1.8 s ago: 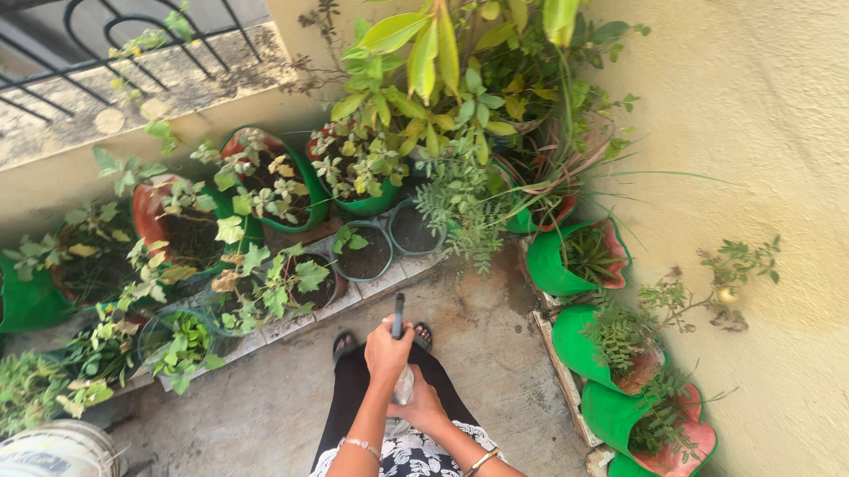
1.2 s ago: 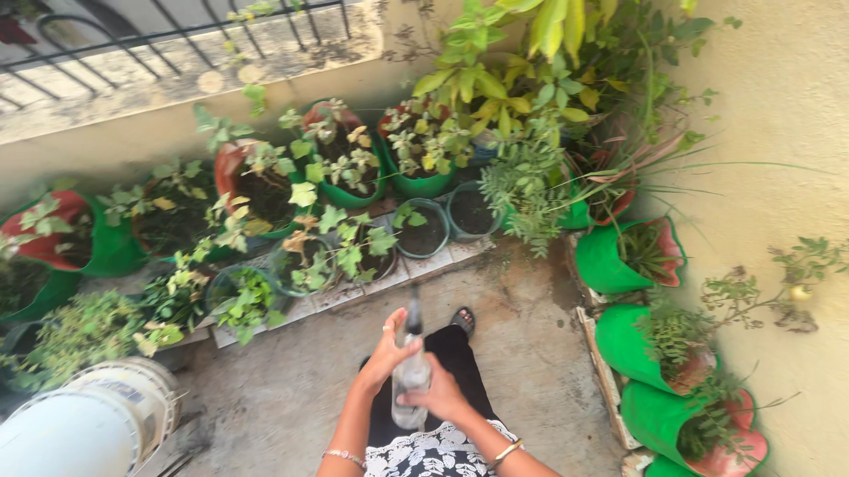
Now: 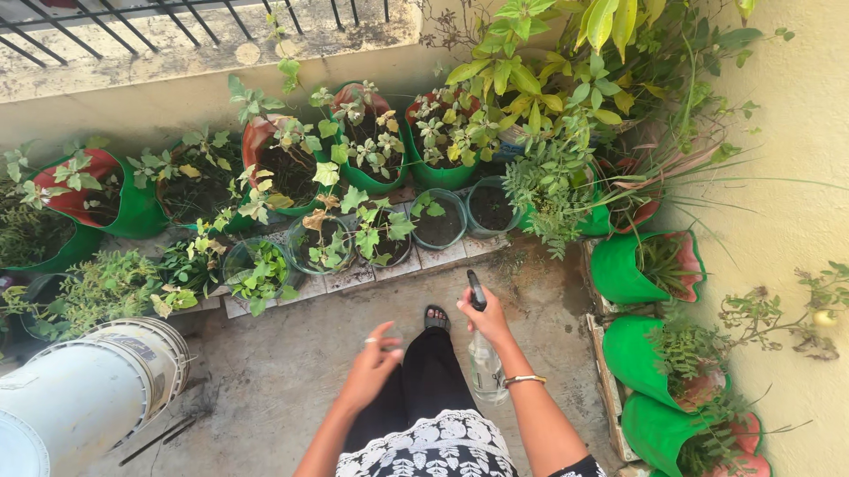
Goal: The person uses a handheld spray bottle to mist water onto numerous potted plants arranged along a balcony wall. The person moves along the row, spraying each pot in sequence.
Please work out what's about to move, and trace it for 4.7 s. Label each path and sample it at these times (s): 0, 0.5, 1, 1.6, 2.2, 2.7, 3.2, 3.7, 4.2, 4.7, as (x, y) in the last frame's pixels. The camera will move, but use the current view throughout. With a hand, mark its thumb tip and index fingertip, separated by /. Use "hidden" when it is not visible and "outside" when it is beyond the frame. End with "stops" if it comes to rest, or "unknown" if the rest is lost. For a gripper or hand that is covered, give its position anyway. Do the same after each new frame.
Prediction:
clear spray bottle with black nozzle: (484, 347) (487, 345) (466, 344) (455, 340) (460, 342) (465, 335) (465, 338) (470, 337) (467, 335) (471, 324)
left hand: (399, 353)/(390, 324) (357, 355)/(335, 330) (347, 346)/(333, 325) (337, 359)/(322, 339) stops
right hand: (459, 303)/(468, 300) (460, 304)/(467, 300) (435, 319)/(435, 306) (423, 322)/(423, 311) (422, 316)/(425, 303) (432, 311)/(431, 296) (433, 320)/(431, 307) (434, 318)/(435, 309) (431, 314)/(428, 301) (433, 302)/(436, 293)

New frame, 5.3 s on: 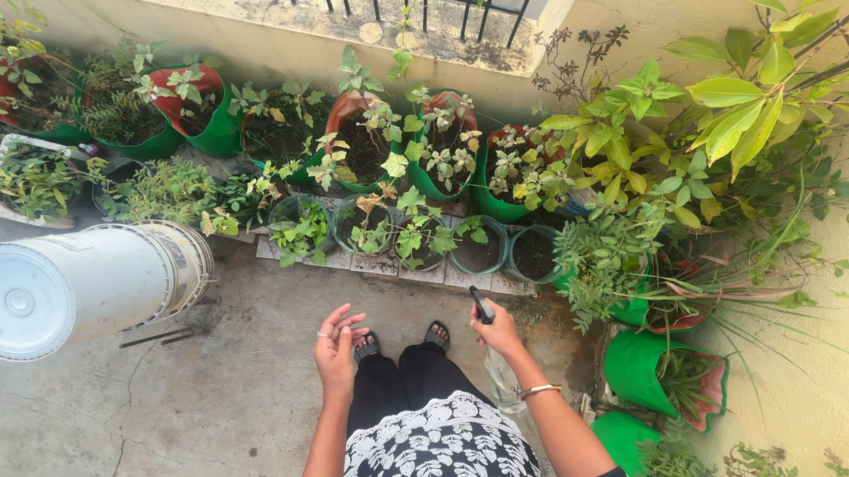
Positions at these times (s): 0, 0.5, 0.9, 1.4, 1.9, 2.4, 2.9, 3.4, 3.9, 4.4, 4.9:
clear spray bottle with black nozzle: (496, 358) (481, 360) (461, 362) (445, 349) (413, 336) (398, 310) (425, 280) (447, 241) (439, 234) (439, 252) (438, 252)
left hand: (346, 326)/(347, 306) (347, 330)/(347, 310) (345, 337)/(347, 318) (338, 333)/(340, 314) (267, 295)/(273, 278) (266, 267)/(276, 252) (318, 254)/(330, 241) (457, 247)/(454, 232) (460, 185)/(453, 175) (456, 211)/(449, 198) (450, 209)/(446, 211)
right hand: (471, 324)/(473, 315) (450, 329)/(456, 321) (434, 338)/(436, 325) (419, 330)/(423, 316) (387, 309)/(394, 299) (389, 266)/(398, 260) (432, 237)/(440, 236) (457, 206)/(481, 188) (424, 270)/(439, 244) (425, 288)/(443, 263) (425, 285)/(442, 260)

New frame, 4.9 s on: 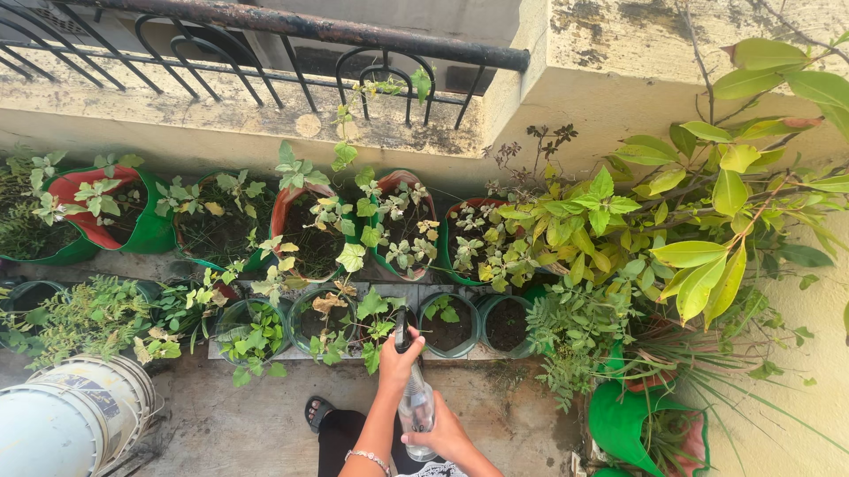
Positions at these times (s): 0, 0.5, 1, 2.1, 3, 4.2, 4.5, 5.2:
clear spray bottle with black nozzle: (414, 392) (416, 390) (419, 381) (377, 327) (410, 358) (445, 373) (462, 360) (407, 362)
left hand: (421, 340)/(416, 340) (420, 333)/(416, 335) (422, 328)/(418, 326) (388, 274)/(383, 274) (436, 313)/(428, 315) (475, 336)/(465, 335) (489, 327)/(487, 319) (426, 315)/(421, 309)
right hand: (405, 440)/(421, 394) (407, 435)/(422, 391) (413, 424)/(427, 383) (365, 358)/(382, 327) (387, 386)/(407, 353) (423, 404)/(441, 368) (432, 383)/(457, 355) (394, 405)/(415, 363)

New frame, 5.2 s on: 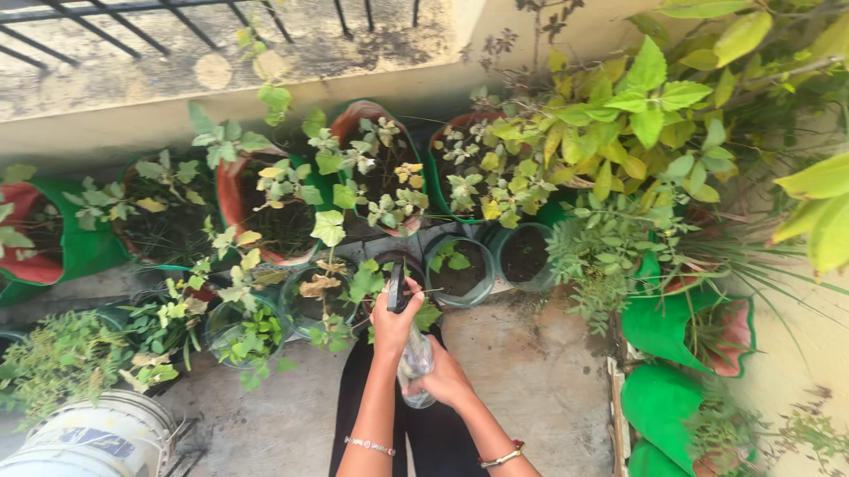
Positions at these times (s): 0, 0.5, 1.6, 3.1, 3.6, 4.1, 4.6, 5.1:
clear spray bottle with black nozzle: (413, 347) (362, 336) (347, 338) (411, 437) (426, 466) (411, 473) outside outside
left hand: (421, 294)/(414, 287) (347, 277)/(342, 284) (333, 282)/(326, 289) (387, 380)/(387, 386) (399, 407)/(399, 411) (379, 426)/(376, 421) (308, 447)/(310, 450) (296, 448)/(298, 450)
right hand: (410, 395)/(423, 341) (365, 381)/(372, 332) (351, 383)/(358, 338) outside/(421, 434) outside/(433, 463) outside/(421, 469) outside outside

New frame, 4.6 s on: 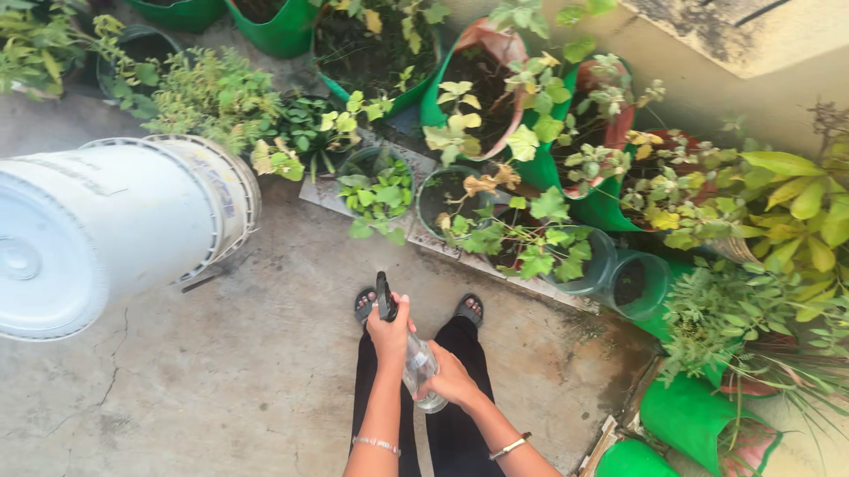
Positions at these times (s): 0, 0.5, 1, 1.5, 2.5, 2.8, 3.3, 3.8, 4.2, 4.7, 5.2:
clear spray bottle with black nozzle: (415, 355) (384, 350) (381, 350) (344, 356) (362, 355) (373, 351) (406, 324) (457, 341) (476, 353) (473, 367) (469, 363)
left hand: (406, 297)/(401, 300) (387, 291)/(383, 294) (391, 294)/(384, 294) (372, 328)/(372, 306) (383, 308)/(377, 306) (386, 295)/(378, 298) (419, 369)/(416, 321) (472, 389)/(464, 351) (491, 403)/(466, 357) (399, 347)/(387, 328) (399, 358)/(381, 325)
right hand: (418, 400)/(417, 353) (377, 391)/(386, 353) (375, 392)/(386, 353) (394, 283)/(384, 274) (432, 324)/(432, 308) (371, 385)/(386, 324) (419, 325)/(409, 296) (437, 304)/(430, 265) (451, 315)/(454, 301) (439, 322)/(448, 320) (430, 322)/(441, 321)

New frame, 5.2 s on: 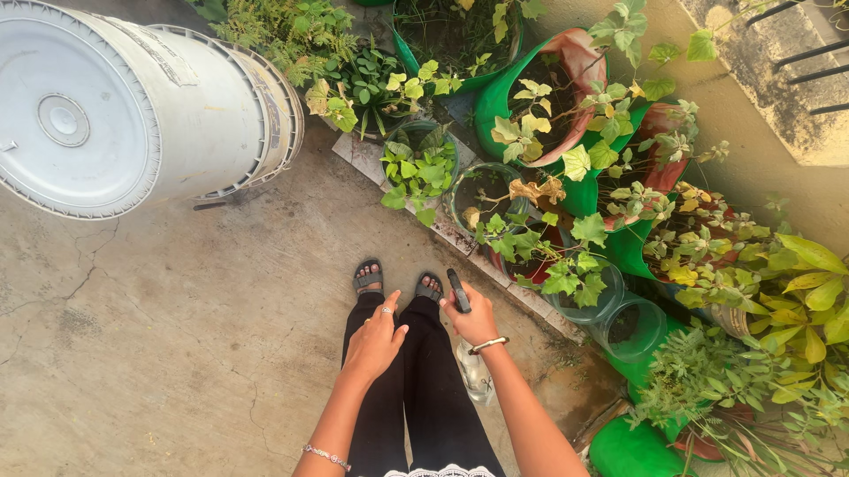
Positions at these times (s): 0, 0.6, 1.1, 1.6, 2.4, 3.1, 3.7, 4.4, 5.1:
clear spray bottle with black nozzle: (471, 350) (446, 343) (486, 286) (494, 264) (533, 255) (575, 225) (572, 269) (572, 273) (600, 261)
left hand: (405, 328)/(394, 291) (386, 317)/(381, 288) (376, 269)/(381, 246) (397, 252)/(403, 229) (485, 237)/(489, 216) (509, 214)/(513, 195) (527, 200)/(531, 184) (542, 202)/(549, 189) (569, 197)/(577, 187)
right hand: (441, 301)/(452, 303) (420, 291)/(431, 293) (489, 226)/(499, 229) (492, 200)/(499, 206) (509, 201)/(519, 204) (573, 168)/(581, 176) (563, 211)/(569, 214) (597, 223)/(601, 225) (640, 224)/(646, 225)

